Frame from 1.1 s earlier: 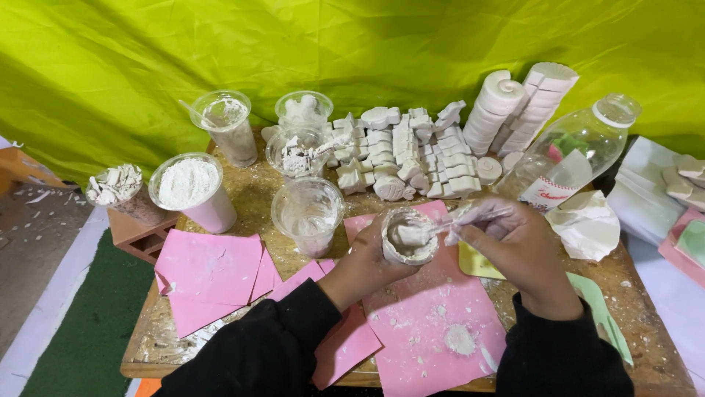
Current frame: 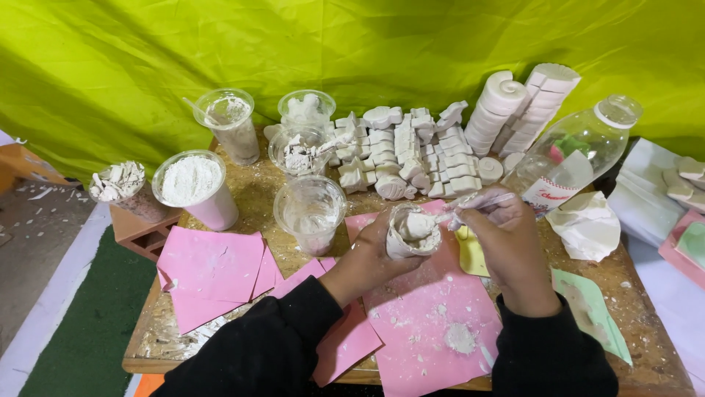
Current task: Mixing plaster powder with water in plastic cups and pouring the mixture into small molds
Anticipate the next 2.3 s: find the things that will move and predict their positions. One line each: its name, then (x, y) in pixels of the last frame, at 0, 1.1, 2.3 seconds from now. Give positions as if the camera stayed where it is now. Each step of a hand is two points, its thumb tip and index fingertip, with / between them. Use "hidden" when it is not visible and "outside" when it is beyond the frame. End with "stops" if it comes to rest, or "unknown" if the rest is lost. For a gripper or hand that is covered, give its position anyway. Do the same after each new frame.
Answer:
small plastic cup of plaster mixture: (412, 233) (410, 240) (396, 223)
plaster-coated plastic spoon: (438, 219) (432, 234) (422, 226)
left hand: (434, 267)/(420, 221) (426, 265)/(416, 221) (416, 249)/(403, 213)
right hand: (459, 214)/(470, 208) (435, 244)/(448, 249) (491, 236)/(476, 214)

